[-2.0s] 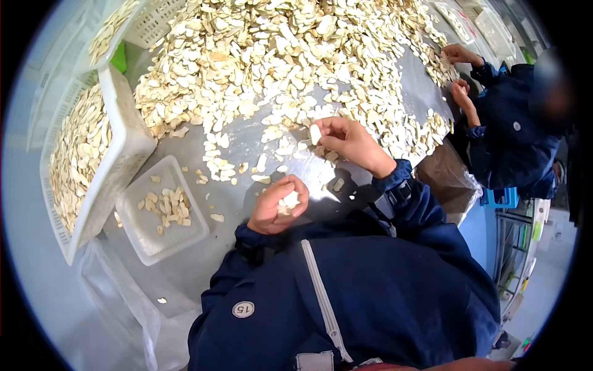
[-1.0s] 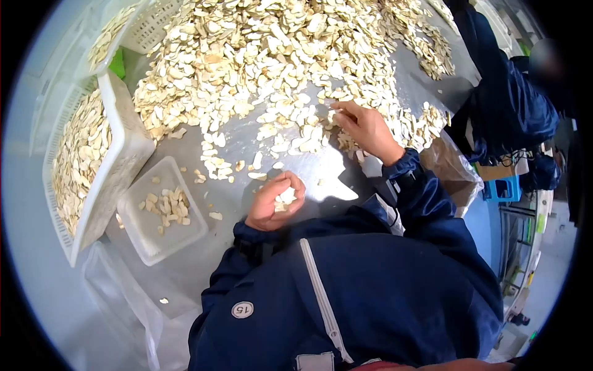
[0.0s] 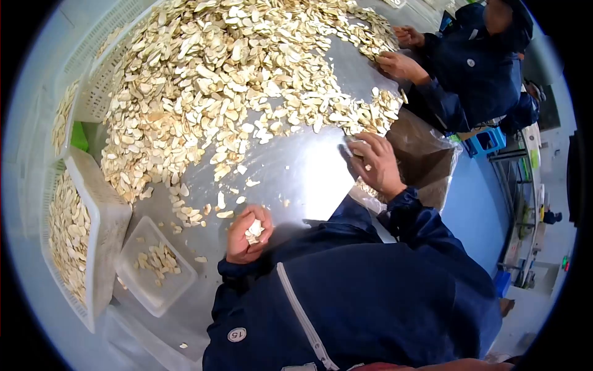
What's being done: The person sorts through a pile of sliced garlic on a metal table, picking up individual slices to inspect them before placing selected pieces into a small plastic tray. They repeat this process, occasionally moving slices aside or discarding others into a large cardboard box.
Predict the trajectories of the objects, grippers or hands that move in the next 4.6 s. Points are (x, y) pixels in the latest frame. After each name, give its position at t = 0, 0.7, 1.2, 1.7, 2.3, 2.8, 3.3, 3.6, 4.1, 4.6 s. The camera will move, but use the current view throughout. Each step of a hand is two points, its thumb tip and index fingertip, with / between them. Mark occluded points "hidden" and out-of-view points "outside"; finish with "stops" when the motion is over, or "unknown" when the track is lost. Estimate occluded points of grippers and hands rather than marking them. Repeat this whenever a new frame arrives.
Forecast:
batch of loose garlic slices: (347, 116) (393, 136) (404, 177) stops
left hand: (251, 213)/(258, 219) (250, 214)/(259, 219) (251, 214)/(259, 220) (248, 216)/(255, 221) (248, 213)/(258, 220) (248, 213)/(257, 218) (246, 213)/(255, 218) (246, 212)/(255, 216) (239, 205)/(259, 210) (248, 213)/(261, 201)
right hand: (354, 159)/(352, 143) (325, 132)/(322, 111) (386, 148)/(388, 134) (273, 87)/(268, 73) (267, 89)/(267, 73) (279, 152)/(271, 142) (267, 137)/(261, 132) (281, 171)/(280, 164) (266, 199)/(259, 190) (257, 149)/(250, 144)

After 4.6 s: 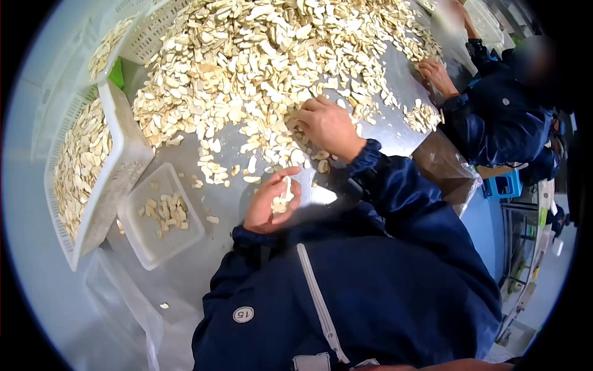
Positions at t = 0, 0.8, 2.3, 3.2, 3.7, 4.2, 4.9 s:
handful of garlic slices: (282, 197) (279, 198) (268, 196) (270, 195) (271, 194) (278, 195) (282, 191)
left hand: (280, 181)/(295, 173) (275, 180)/(279, 170) (256, 177)/(269, 179) (257, 173)/(273, 175) (259, 172)/(275, 176) (267, 174)/(285, 176) (272, 169)/(288, 170)
right hand: (303, 123)/(298, 117) (303, 181)/(299, 176) (333, 133)/(325, 121) (339, 141)/(344, 138) (317, 150)/(317, 144) (346, 215)/(340, 210) (333, 161)/(324, 151)

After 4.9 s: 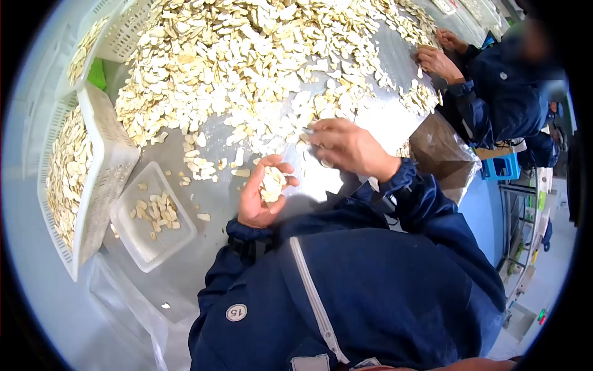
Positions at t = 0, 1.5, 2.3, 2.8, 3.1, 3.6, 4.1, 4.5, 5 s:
thin garlic slice: hidden hidden hidden hidden hidden (316, 124) (333, 123) hidden hidden
right hand: (326, 150)/(315, 139) (323, 117)/(324, 111) (323, 116)/(318, 109) (313, 109)/(311, 103) (309, 139)/(304, 133) (324, 129)/(323, 125) (341, 137)/(338, 127) (309, 141)/(305, 131) (322, 130)/(312, 122)

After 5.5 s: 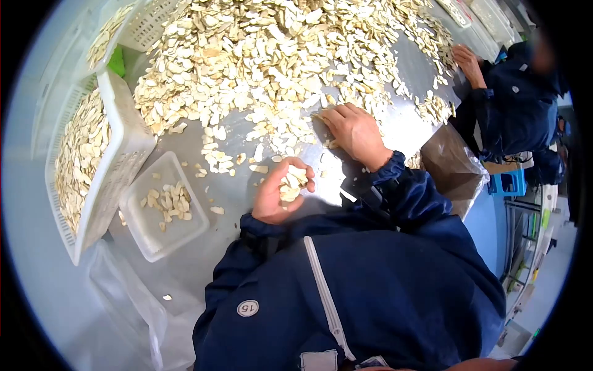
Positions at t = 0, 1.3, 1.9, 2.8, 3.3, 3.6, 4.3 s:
oval white garlic slice: hidden hidden hidden hidden (292, 119) (315, 117) hidden
right hand: (328, 123)/(327, 117) (302, 121)/(291, 112) (350, 125)/(336, 119) (305, 124)/(296, 114) (303, 122)/(297, 115) (324, 121)/(316, 115) (291, 139)/(286, 130)

